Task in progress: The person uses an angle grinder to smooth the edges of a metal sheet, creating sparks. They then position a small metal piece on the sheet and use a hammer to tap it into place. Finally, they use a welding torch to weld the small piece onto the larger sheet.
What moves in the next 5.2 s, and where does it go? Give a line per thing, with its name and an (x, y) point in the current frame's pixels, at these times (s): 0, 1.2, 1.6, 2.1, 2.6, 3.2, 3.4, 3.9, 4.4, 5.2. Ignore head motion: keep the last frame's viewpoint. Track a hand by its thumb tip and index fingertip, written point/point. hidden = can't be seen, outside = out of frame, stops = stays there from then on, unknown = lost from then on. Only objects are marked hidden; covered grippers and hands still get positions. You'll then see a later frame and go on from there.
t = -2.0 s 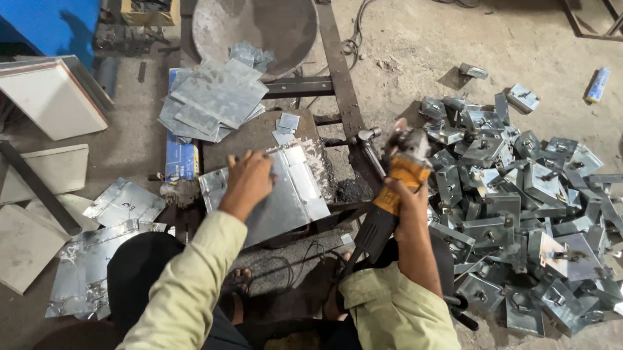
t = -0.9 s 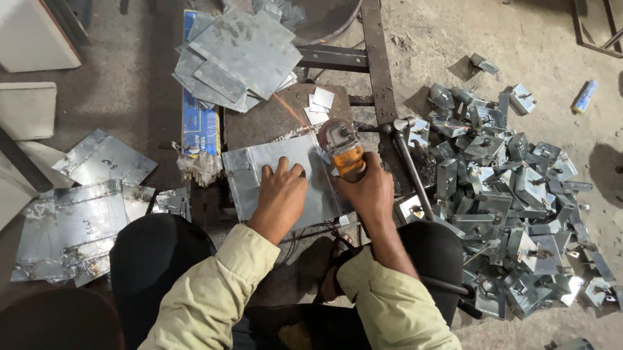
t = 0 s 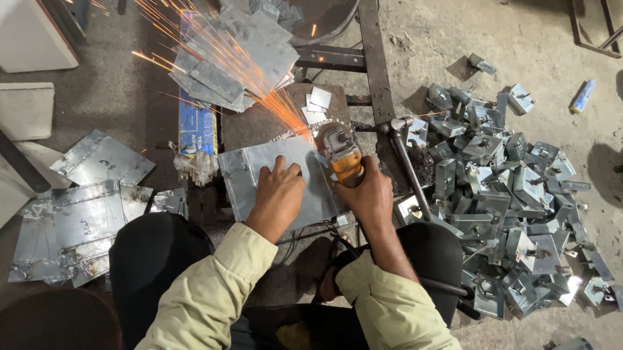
orange and black angle grinder: (349, 169) (362, 167) (363, 169) (343, 152) (361, 155) (374, 191) (368, 187) (364, 175) (355, 180) (356, 184)
rectangular metal sheet with welded seams: (280, 187) (284, 184) (285, 185) (281, 184) (285, 179) (271, 166) stops
left hand: (290, 192)/(296, 193) (288, 195)/(293, 198) (290, 193)/(293, 196) (299, 203)/(299, 203) (309, 221)/(300, 190) (308, 210)/(297, 178) (308, 204)/(298, 177) (296, 198)/(299, 187) (299, 195)/(300, 190) (303, 201)/(305, 198)
right hand: (334, 183)/(360, 160) (346, 180)/(372, 163) (346, 183)/(374, 165) (328, 166)/(354, 146) (345, 168)/(371, 150) (360, 204)/(389, 183) (354, 201)/(382, 183) (350, 189)/(378, 171) (342, 195)/(368, 179) (342, 201)/(367, 180)

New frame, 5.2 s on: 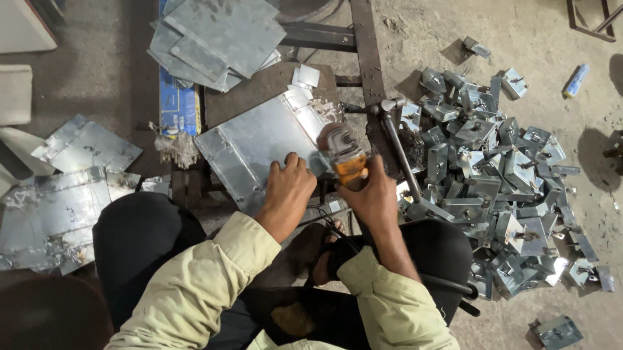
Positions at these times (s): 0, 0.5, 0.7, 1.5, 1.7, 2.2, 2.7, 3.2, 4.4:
orange and black angle grinder: (352, 171) (359, 177) (357, 178) (363, 171) (320, 177) (302, 173) (294, 188) (286, 181) (316, 169)
rectangular metal sheet with welded seams: (265, 152) (266, 151) (264, 149) (277, 132) (261, 120) stops
left hand: (298, 188)/(300, 185) (299, 186)/(301, 181) (300, 186)/(301, 178) (247, 116)/(239, 95) (175, 81)/(158, 60) (153, 97)/(128, 80) (148, 94)/(123, 76) (155, 97)/(133, 79) (164, 95)/(137, 77)
right hand: (339, 188)/(363, 166) (347, 193)/(371, 171) (345, 194)/(368, 172) (347, 184)/(376, 166) (313, 195)/(332, 170) (293, 193)/(311, 167) (287, 203)/(303, 178) (281, 201)/(296, 169) (309, 189)/(328, 161)

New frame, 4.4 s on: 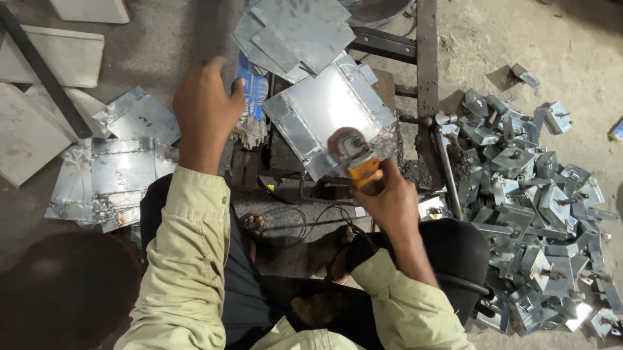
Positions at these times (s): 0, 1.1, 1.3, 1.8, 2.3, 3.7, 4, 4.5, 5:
orange and black angle grinder: (365, 174) (359, 181) (359, 181) (361, 180) (345, 160) (314, 107) (319, 116) (312, 141) (402, 147)
right hand: (355, 193)/(377, 168) (347, 198)/(370, 175) (346, 197)/(370, 174) (347, 196)/(370, 172) (335, 179)/(356, 156) (303, 130)/(325, 98) (307, 137)/(331, 112) (302, 160)/(324, 133) (387, 161)/(416, 140)

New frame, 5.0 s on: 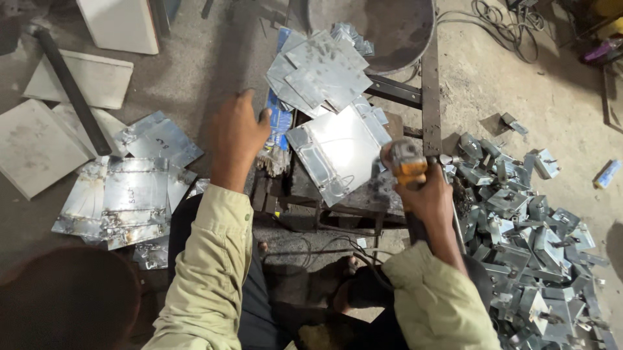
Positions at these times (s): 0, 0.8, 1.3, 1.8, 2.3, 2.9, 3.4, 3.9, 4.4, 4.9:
orange and black angle grinder: (411, 175) (418, 190) (393, 179) (235, 73) (177, 61) (245, 53) (269, 65) (291, 76) (251, 77) (247, 81)
rectangular metal sheet with welded seams: (340, 148) (340, 148) (340, 148) (340, 148) (342, 147) (414, 149) (255, 31) (106, 212) stops
left hand: (268, 111)/(249, 91) (398, 234)/(382, 223) (400, 212)/(383, 184) (264, 114)/(236, 99) (218, 100)/(183, 95) (252, 100)/(220, 94) (279, 110)/(250, 97) (282, 116)/(256, 101) (266, 110)/(235, 99) (261, 111)/(232, 99)
right hand: (397, 188)/(424, 169) (440, 185)/(443, 180) (421, 180)/(422, 163) (387, 171)/(386, 168) (386, 169)/(386, 167) (466, 148)/(468, 152) (297, 51)/(300, 57) (352, 203)/(344, 196) (356, 107)/(368, 100) (372, 88)/(377, 90)

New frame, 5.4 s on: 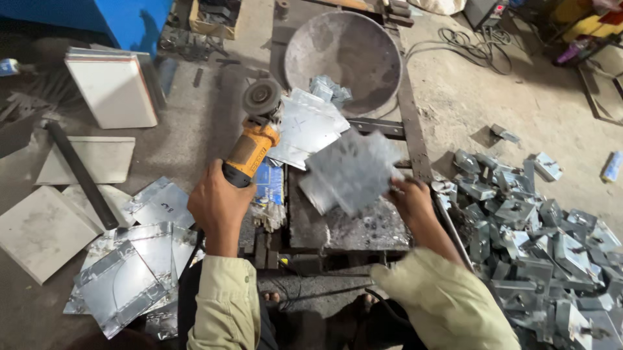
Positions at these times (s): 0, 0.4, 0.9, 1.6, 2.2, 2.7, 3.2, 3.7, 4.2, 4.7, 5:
orange and black angle grinder: (249, 151) (271, 130) (277, 134) (287, 141) stops
metal sheet with notched corners: (352, 173) (353, 229) (336, 227) (336, 227) (332, 222) (336, 213) (341, 214) (338, 215) (333, 214) (344, 218) (344, 196)
small square metal piece: (357, 151) (357, 151) (357, 151) (353, 155) (395, 222) (388, 227) (387, 238) (396, 224) (407, 223) stops
left hand: (250, 183)/(225, 171) (265, 161)/(248, 140) (272, 162)/(258, 137) (277, 132)/(256, 119) (366, 237)/(360, 197) (354, 252)/(371, 232) (353, 257)/(375, 240) (357, 254)/(369, 250) (353, 249)/(369, 251) (372, 252)/(386, 250) (352, 236)/(374, 229)
right hand: (396, 180)/(399, 174) (396, 233)/(396, 229) (392, 226)/(395, 219) (352, 164)/(368, 156) (406, 225)/(408, 222) (400, 230)/(401, 221) (396, 233)/(394, 229) (407, 227)/(406, 227) (417, 224)/(414, 211) (414, 218)/(418, 219) (412, 223)/(417, 224)

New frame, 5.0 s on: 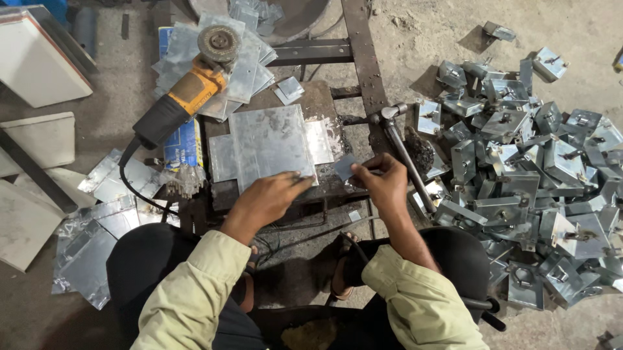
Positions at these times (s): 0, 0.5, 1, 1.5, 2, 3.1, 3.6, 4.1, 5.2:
metal sheet with notched corners: (272, 149) (270, 152) (269, 151) (267, 155) (264, 154) (267, 155) (268, 153) (267, 153) (289, 205)
small square metal piece: (346, 168) (326, 177) (326, 176) (324, 176) (320, 176) (330, 175) (330, 175) (323, 177) (354, 163)
left hand: (292, 190)/(315, 180) (312, 193)/(306, 164) (313, 195)/(305, 165) (309, 196)/(302, 170) (314, 186)/(309, 173) (313, 188)/(305, 168) (312, 193)/(308, 174) (308, 193)/(301, 160) (290, 152)/(292, 145)
right hand: (357, 167)/(363, 168) (333, 185)/(340, 176) (328, 192)/(337, 177) (323, 190)/(333, 181) (324, 190)/(329, 180) (340, 180)/(342, 170) (339, 177)/(340, 164) (325, 176)/(337, 165) (362, 157)/(367, 151)

